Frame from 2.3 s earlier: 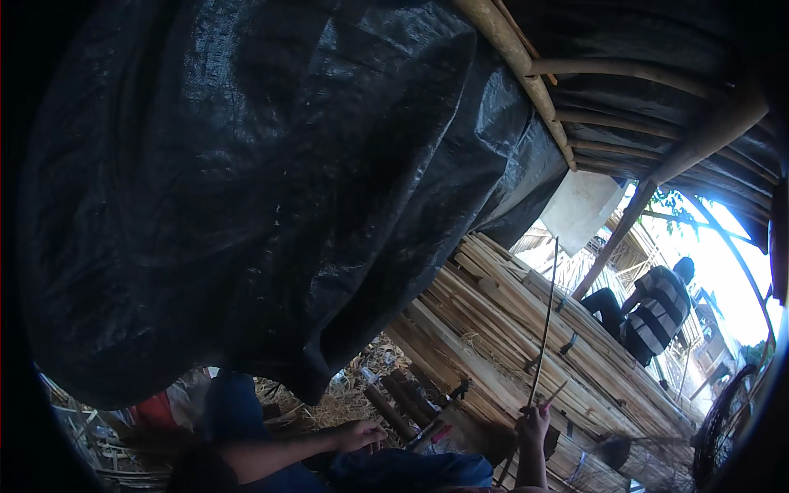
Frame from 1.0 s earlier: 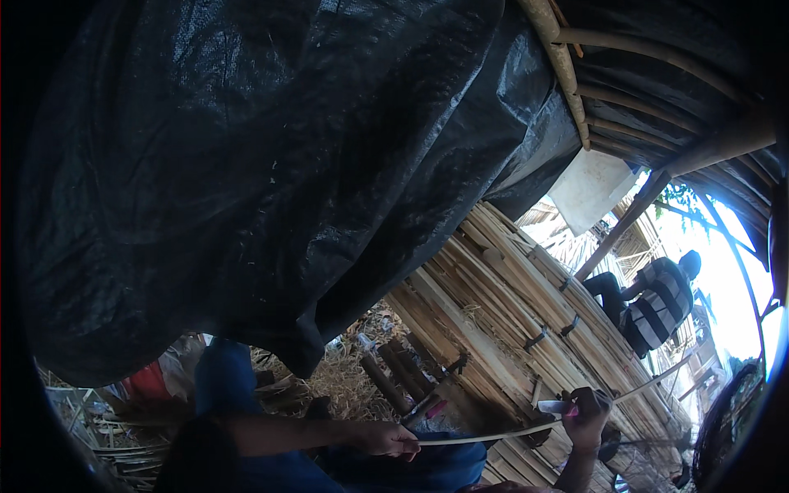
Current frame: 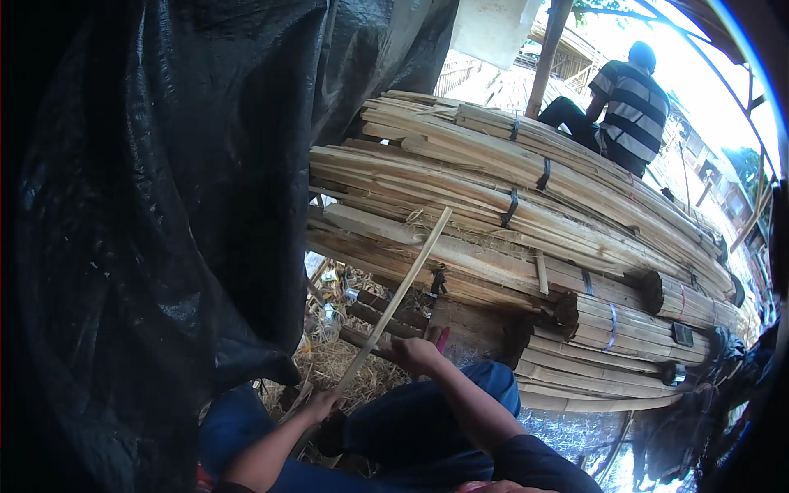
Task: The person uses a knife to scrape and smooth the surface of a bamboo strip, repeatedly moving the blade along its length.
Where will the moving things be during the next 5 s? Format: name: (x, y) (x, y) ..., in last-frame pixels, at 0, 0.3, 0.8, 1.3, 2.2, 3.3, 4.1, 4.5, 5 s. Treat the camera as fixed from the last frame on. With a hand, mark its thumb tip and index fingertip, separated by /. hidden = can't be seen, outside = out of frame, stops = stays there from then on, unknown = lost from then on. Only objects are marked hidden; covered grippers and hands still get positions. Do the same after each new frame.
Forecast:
long thin bamboo strip: (380, 327) (383, 325) (378, 330) (375, 326) (372, 325) (371, 326) (370, 324) (374, 311) (367, 313)
knife with pink handle: (392, 349) (370, 354) (372, 353) (374, 345) (368, 351) (373, 352) (370, 367) (377, 335) (367, 345)
left hand: (337, 394)/(336, 408) (344, 395)/(340, 411) (344, 390)/(338, 401) (344, 392)/(334, 401) (342, 391)/(336, 397) (344, 389)/(337, 397) (346, 386)/(341, 395) (343, 386)/(337, 394) (339, 385)/(333, 392)
right hand: (388, 346)/(400, 348) (380, 352)/(393, 350) (376, 350)/(391, 346) (377, 348)/(388, 347) (370, 357)/(382, 358) (372, 355)/(389, 362) (375, 360)/(389, 361) (380, 350)/(389, 347) (373, 353)/(383, 351)

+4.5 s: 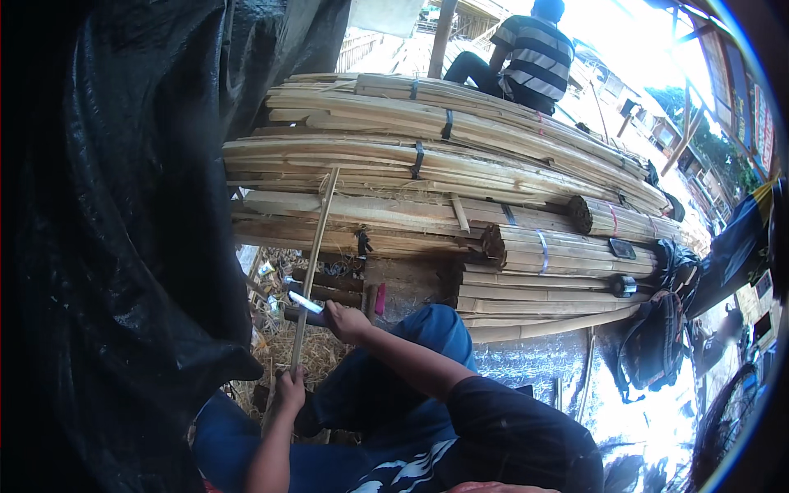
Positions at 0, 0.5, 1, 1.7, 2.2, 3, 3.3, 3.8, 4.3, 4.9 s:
long thin bamboo strip: (308, 287) (302, 290) (302, 297) (300, 299) (300, 301) (298, 299) (296, 299) (295, 296) (293, 293) (300, 299)
knife with pink handle: (316, 308) (309, 320) (311, 343) (311, 335) (315, 321) (311, 345) (312, 319) (311, 322) (305, 335) (311, 320)
right hand: (322, 321)/(330, 317) (316, 326)/(326, 323) (317, 337)/(327, 333) (319, 337)/(327, 331) (318, 333)/(330, 328) (318, 339)/(327, 333) (317, 337)/(327, 331) (317, 331)/(329, 329) (311, 338)/(324, 337) (318, 322)/(331, 323)

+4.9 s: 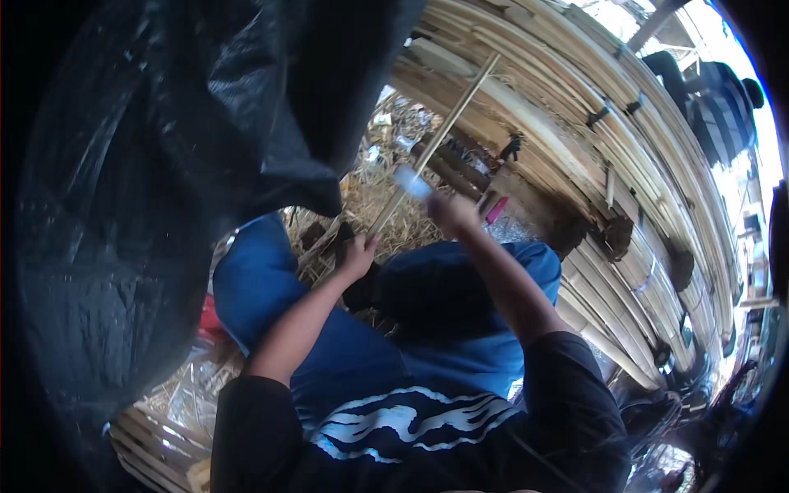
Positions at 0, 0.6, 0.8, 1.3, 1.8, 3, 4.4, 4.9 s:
long thin bamboo strip: (420, 165) (418, 169) (418, 175) (414, 177) (414, 179) (424, 181) (425, 171) (410, 163)
knife with pink handle: (422, 191) (419, 186) (428, 181) (425, 174) (430, 168) (437, 166) (449, 178) (414, 187)
left hand: (380, 235)/(369, 244) (387, 234)/(378, 244) (386, 236)/(377, 246) (390, 230)/(383, 242) (395, 227)/(390, 243) (381, 255)/(377, 267) (374, 252)/(375, 247) (379, 240)/(371, 246)
right hand: (429, 198)/(439, 205) (429, 194)/(442, 199) (429, 191)/(444, 194) (432, 201)/(439, 200) (438, 187)/(445, 186) (450, 180)/(458, 179) (441, 180)/(444, 178) (418, 196)/(424, 200)

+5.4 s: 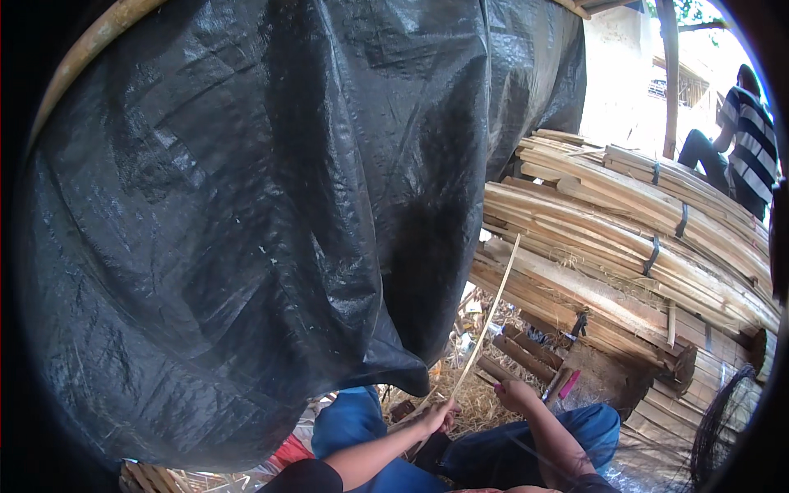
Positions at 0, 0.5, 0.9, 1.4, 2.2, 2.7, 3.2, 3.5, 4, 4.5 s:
long thin bamboo strip: (478, 344) (480, 345) (479, 351) (475, 353) (481, 350) (485, 352) (482, 359) (474, 366) (483, 362) (485, 360)
knife with pink handle: (494, 383) (505, 361) (483, 373) (471, 381) (490, 366) (490, 366) (486, 374) (491, 368) (487, 378) (497, 369)
left hand: (452, 402)/(459, 410) (452, 402)/(453, 410) (445, 408)/(448, 414) (443, 407)/(445, 407) (445, 411)/(446, 410) (448, 414)/(448, 415) (450, 416)/(447, 415) (443, 421)/(440, 419) stops
right hand: (496, 387)/(504, 392) (503, 368)/(508, 367) (490, 376)/(496, 377) (478, 384)/(489, 387) (492, 375)/(499, 379) (497, 371)/(503, 373) (490, 377)/(499, 378) (492, 377)/(499, 378) (498, 375)/(506, 379) (505, 370)/(512, 373)

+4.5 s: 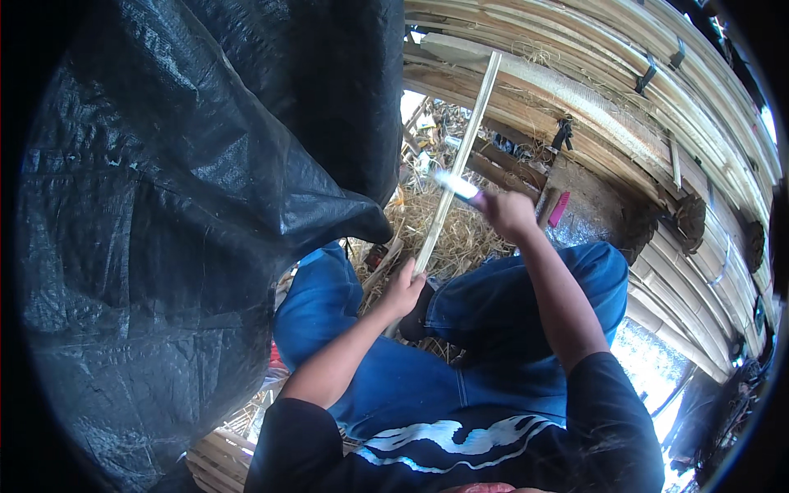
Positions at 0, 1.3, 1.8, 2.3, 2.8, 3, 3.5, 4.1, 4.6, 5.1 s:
long thin bamboo strip: (452, 182) (454, 196) (453, 197) (452, 201) (452, 208) (452, 207) (446, 201) (461, 187) (478, 187) (455, 173)
knife with pink handle: (470, 194) (457, 207) (464, 193) (461, 198) (466, 196) (464, 200) (461, 203) (519, 101) (640, 74) (483, 183)
left hand: (424, 272)/(421, 269) (421, 287)/(419, 286) (422, 286)/(419, 285) (423, 287)/(419, 288) (423, 286)/(420, 285) (422, 289)/(419, 289) (416, 292)/(414, 284) (423, 294)/(417, 294) (422, 298)/(418, 293) (420, 278)/(416, 264)
right hand: (480, 194)/(489, 196) (467, 205)/(480, 211) (468, 203)/(481, 209) (465, 209)/(481, 211) (470, 201)/(486, 206) (473, 200)/(490, 210) (470, 202)/(485, 204) (513, 131)/(529, 138) (632, 63)/(626, 86) (490, 202)/(496, 197)

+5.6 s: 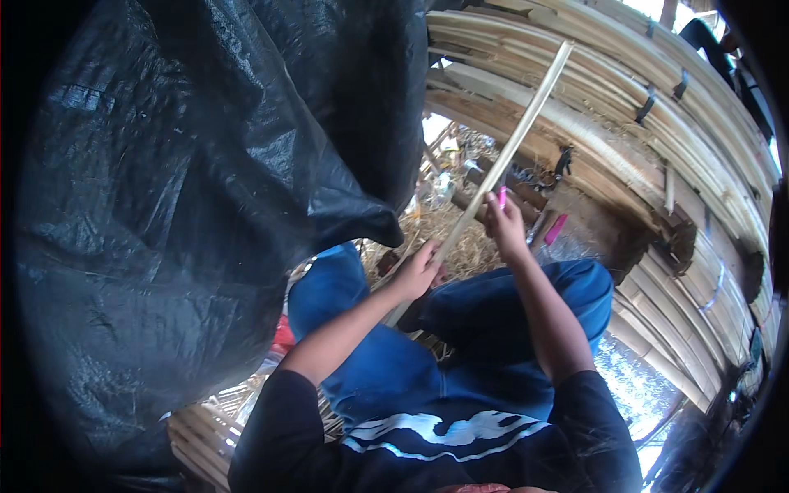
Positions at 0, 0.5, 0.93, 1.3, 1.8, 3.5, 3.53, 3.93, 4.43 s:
long thin bamboo strip: (478, 200) (501, 200) (491, 195) (495, 199) (487, 209) (466, 184) (463, 185) (462, 197) (460, 195)
knife with pink handle: (503, 191) (528, 186) (524, 176) (528, 176) (526, 177) (452, 234) (454, 231) (458, 237) (488, 214)
left hand: (438, 261)/(442, 249) (463, 241)/(470, 228) (513, 419)/(606, 331) (528, 401)/(558, 382) (397, 476)/(478, 424) (449, 246)/(448, 243) (445, 245)/(445, 243) (450, 246)/(447, 245) (436, 248)/(440, 254)
right hand: (491, 194)/(487, 206) (513, 191)/(505, 193) (505, 184)/(503, 191) (510, 187)/(508, 194) (511, 189)/(509, 197) (464, 242)/(472, 238) (462, 241)/(470, 237) (462, 246)/(473, 243) (486, 223)/(497, 224)

